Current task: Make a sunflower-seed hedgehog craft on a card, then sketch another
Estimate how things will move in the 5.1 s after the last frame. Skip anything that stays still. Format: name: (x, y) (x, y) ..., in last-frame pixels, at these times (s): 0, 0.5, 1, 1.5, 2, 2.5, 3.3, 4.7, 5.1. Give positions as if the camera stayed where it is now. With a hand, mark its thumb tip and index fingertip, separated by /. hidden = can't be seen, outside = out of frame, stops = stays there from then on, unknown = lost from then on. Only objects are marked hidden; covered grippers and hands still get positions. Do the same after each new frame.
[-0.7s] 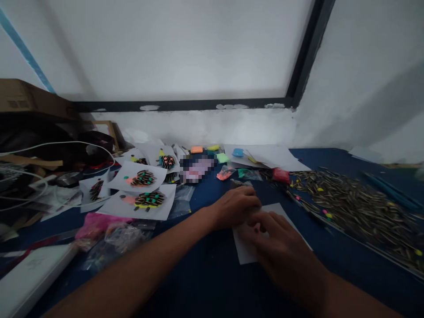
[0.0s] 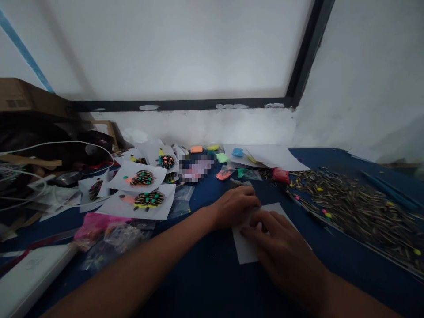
small clear plastic bag of gray clay: (237, 184) (237, 184) (237, 184) (247, 187) (249, 191) (249, 191) (237, 182) (240, 184) (266, 193)
left hand: (254, 206)/(260, 210) (255, 208)/(257, 212) (257, 197)/(264, 199) (243, 187)/(247, 182) (247, 193)/(249, 193) (246, 193)/(248, 189) (245, 212)/(244, 208) (228, 188)/(238, 183) (262, 201)/(270, 183)
right hand: (262, 240)/(244, 241) (268, 232)/(245, 226) (274, 207)/(269, 205) (284, 205)/(279, 214) (281, 200)/(275, 205) (280, 202)/(271, 205) (284, 198)/(281, 203) (281, 205)/(274, 207) (281, 192)/(275, 201)

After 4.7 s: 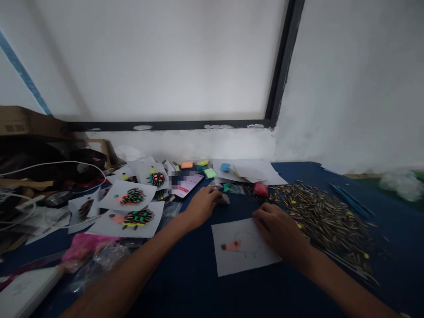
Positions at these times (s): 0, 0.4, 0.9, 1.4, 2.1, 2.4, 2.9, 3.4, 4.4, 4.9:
small clear plastic bag of gray clay: (223, 198) (242, 207) (244, 209) (242, 205) (241, 210) (243, 212) (244, 210) (246, 211) (244, 215) (243, 219)
left hand: (213, 202)/(221, 197) (239, 214)/(246, 197) (246, 212)/(250, 207) (250, 215)/(248, 204) (245, 205)/(246, 206) (244, 207)/(242, 207) (245, 216)/(242, 219) (248, 215)/(249, 216) (248, 208)/(247, 212) (246, 210)/(245, 220)
right hand: (257, 217)/(251, 220) (254, 206)/(250, 214) (252, 208)/(252, 214) (254, 205)/(258, 217) (251, 217)/(255, 211) (249, 216)/(249, 205) (251, 215)/(253, 212) (250, 222)/(245, 200) (248, 218)/(247, 218) (247, 222)/(245, 219)

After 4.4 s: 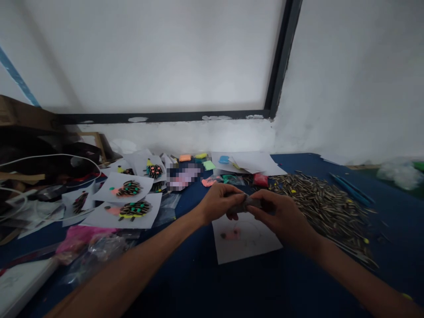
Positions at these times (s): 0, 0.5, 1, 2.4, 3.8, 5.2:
small clear plastic bag of gray clay: (245, 203) (244, 208) (240, 198) (238, 193) (227, 187) (220, 187)
left hand: (249, 197)/(248, 201) (247, 199)/(246, 209) (248, 212)/(247, 195) (245, 196)/(242, 199) (225, 188)/(226, 182) (253, 203)/(252, 203)
right hand: (249, 206)/(248, 207) (249, 211)/(246, 208) (252, 204)/(247, 198) (256, 192)/(258, 196) (262, 200)/(256, 198) (249, 202)/(252, 202)

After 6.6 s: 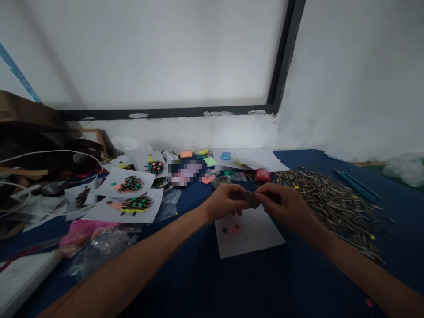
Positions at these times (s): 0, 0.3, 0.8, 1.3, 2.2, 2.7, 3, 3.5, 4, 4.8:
left hand: (253, 205)/(249, 202) (255, 208)/(251, 204) (258, 208)/(260, 208) (256, 202)/(255, 201) (255, 200)/(255, 195) (254, 189)/(251, 198) (253, 187)/(249, 196) (251, 187)/(251, 191) (252, 189)/(250, 196) (252, 212)/(251, 201)
right hand: (255, 194)/(254, 202) (254, 195)/(252, 199) (253, 196)/(246, 197) (255, 194)/(251, 190) (257, 190)/(259, 199) (254, 194)/(258, 203) stops

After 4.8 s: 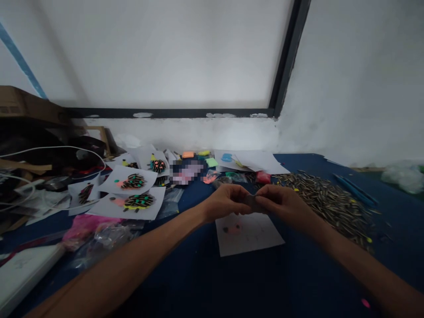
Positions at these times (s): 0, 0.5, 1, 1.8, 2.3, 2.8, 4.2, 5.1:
flattened piece of gray clay: (251, 201) (256, 197) (256, 195) (256, 196) (257, 200) (256, 200) (253, 200) (254, 223)
left hand: (253, 212)/(252, 202) (257, 200)/(255, 200) (256, 196)/(255, 194) (257, 198)/(255, 197) (255, 203)/(258, 201) (255, 203)/(258, 202) (264, 208)/(260, 205) (226, 206)/(241, 209)
right hand: (255, 198)/(256, 204) (259, 192)/(260, 196) (260, 189)/(260, 193) (257, 192)/(255, 194) (257, 192)/(255, 197) (257, 192)/(258, 201) (257, 196)/(253, 199) (253, 215)/(254, 219)

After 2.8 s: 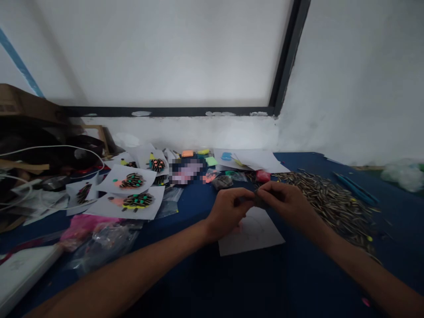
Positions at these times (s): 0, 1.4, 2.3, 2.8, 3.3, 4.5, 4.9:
flattened piece of gray clay: (256, 199) (253, 198) (254, 222) (251, 226) stops
left hand: (256, 202)/(259, 201) (264, 207)/(260, 204) (226, 205)/(241, 208) (230, 208)/(242, 208) (231, 210)/(243, 212) stops
right hand: (257, 191)/(259, 200) (257, 195)/(253, 198) (253, 214)/(254, 218) (253, 216)/(254, 222) (254, 216)/(252, 218) (240, 222)/(237, 229) (257, 219)/(243, 225)

